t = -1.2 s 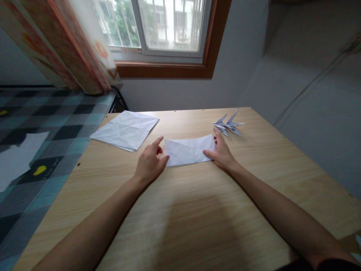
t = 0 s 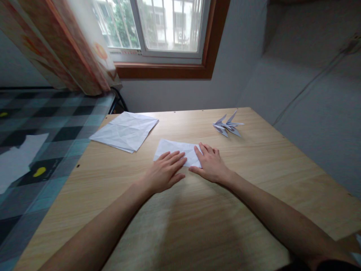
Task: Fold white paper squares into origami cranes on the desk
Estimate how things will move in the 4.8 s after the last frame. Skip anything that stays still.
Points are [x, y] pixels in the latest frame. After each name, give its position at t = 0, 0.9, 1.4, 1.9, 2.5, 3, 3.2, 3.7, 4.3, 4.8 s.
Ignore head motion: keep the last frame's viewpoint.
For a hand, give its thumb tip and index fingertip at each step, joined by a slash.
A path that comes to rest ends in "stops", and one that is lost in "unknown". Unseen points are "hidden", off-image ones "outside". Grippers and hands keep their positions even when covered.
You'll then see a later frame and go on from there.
white paper square being folded: [178, 154] [173, 152] [172, 153] [172, 154] [180, 147] [174, 150] [179, 157] [182, 164] [179, 160] [179, 161]
left hand: [183, 174]/[186, 160] [180, 166]/[173, 171] [175, 165]/[184, 159] [180, 170]/[185, 159] [176, 155]/[176, 159] [169, 146]/[166, 147] [172, 148]/[171, 158] [175, 163]/[176, 152] [175, 163]/[174, 150] [179, 169]/[177, 150]
right hand: [189, 168]/[195, 148] [191, 164]/[187, 156] [192, 165]/[184, 162] [196, 169]/[199, 172] [192, 171]/[202, 137] [195, 165]/[185, 160] [192, 171]/[182, 168] [195, 175]/[193, 172] [194, 161]/[198, 166] [190, 164]/[181, 161]

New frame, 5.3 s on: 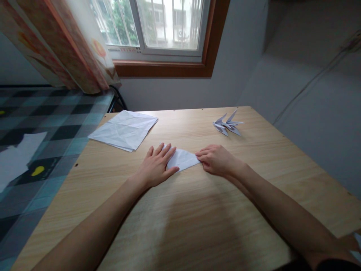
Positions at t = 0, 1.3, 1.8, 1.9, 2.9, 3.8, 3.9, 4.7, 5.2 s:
white paper square being folded: [180, 160] [179, 153] [184, 157] [186, 155] [187, 158] [190, 159] [188, 161] [185, 163] [188, 162]
left hand: [177, 167]/[176, 149] [178, 152]/[178, 152] [167, 146]/[170, 155] [166, 145]/[168, 150] [192, 174]/[185, 145] [192, 174]/[190, 149] [183, 164]/[184, 145] [181, 170]/[185, 168] [179, 172]/[184, 168]
right hand: [203, 162]/[198, 163] [187, 161]/[187, 154] [189, 158]/[193, 162] [190, 156]/[194, 161] [186, 164]/[186, 149] [191, 158]/[192, 148] [194, 156]/[191, 150] [180, 175]/[179, 148] [189, 177]/[188, 149]

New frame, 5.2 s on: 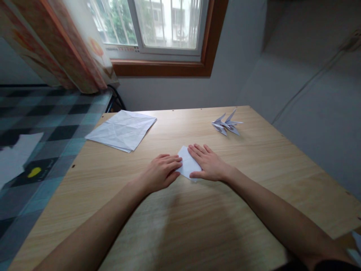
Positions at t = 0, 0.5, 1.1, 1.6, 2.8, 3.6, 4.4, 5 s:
left hand: [178, 173]/[183, 169] [182, 176]/[182, 167] [184, 178]/[180, 173] [178, 167]/[174, 175] [180, 168]/[178, 164] [180, 172]/[185, 165] [184, 178]/[185, 165] [184, 180]/[184, 165]
right hand: [188, 177]/[187, 149] [190, 167]/[188, 156] [187, 180]/[193, 172] [190, 165]/[194, 167] [187, 182]/[192, 186] [202, 156]/[194, 155] [192, 158]/[194, 159] [190, 174]/[186, 177]

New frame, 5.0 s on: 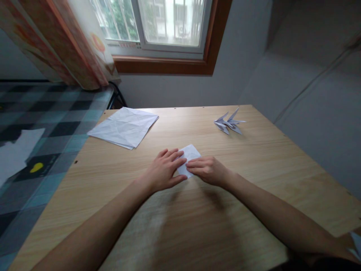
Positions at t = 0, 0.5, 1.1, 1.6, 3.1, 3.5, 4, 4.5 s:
left hand: [185, 177]/[186, 163] [185, 177]/[186, 162] [178, 173]/[187, 156] [185, 175]/[183, 162] [179, 164]/[182, 156] [176, 167]/[179, 160] [176, 164]/[176, 162] [175, 165]/[177, 165]
right hand: [191, 172]/[187, 174] [200, 159]/[193, 153] [195, 175]/[200, 167] [200, 164]/[202, 164] [189, 171]/[188, 165] [190, 170]/[188, 166] [192, 172]/[193, 169] [189, 174]/[193, 172]

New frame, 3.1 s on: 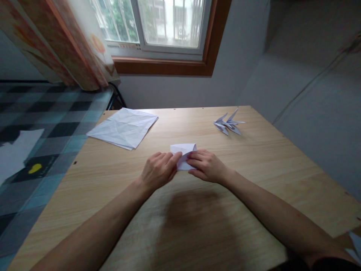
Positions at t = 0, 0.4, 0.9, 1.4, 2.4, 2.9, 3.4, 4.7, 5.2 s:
left hand: [179, 165]/[182, 156] [176, 167]/[179, 161] [176, 165]/[176, 162] [175, 165]/[177, 166] [177, 162]/[179, 140] [174, 156]/[178, 150] [170, 149]/[172, 150] [184, 169]/[179, 169] [174, 170]/[183, 170]
right hand: [189, 171]/[187, 166] [190, 170]/[188, 167] [192, 173]/[193, 169] [189, 174]/[193, 172] [190, 169]/[186, 170] [189, 170]/[186, 171] [187, 178]/[182, 174] [191, 162]/[191, 162] [194, 163]/[193, 164]

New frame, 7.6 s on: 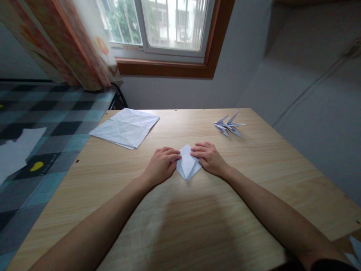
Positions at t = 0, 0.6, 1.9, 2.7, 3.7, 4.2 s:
white paper square being folded: [188, 162] [186, 162] [195, 147] [186, 163] [187, 158] [187, 157]
left hand: [177, 161]/[182, 160] [185, 175]/[182, 161] [185, 171]/[184, 144] [181, 168]/[180, 167] [182, 165]/[178, 169] [182, 170]/[186, 170]
right hand: [199, 157]/[190, 156] [186, 178]/[184, 152] [199, 150]/[197, 147] [183, 171]/[182, 151] [193, 164]/[191, 164] [196, 168]/[190, 169]

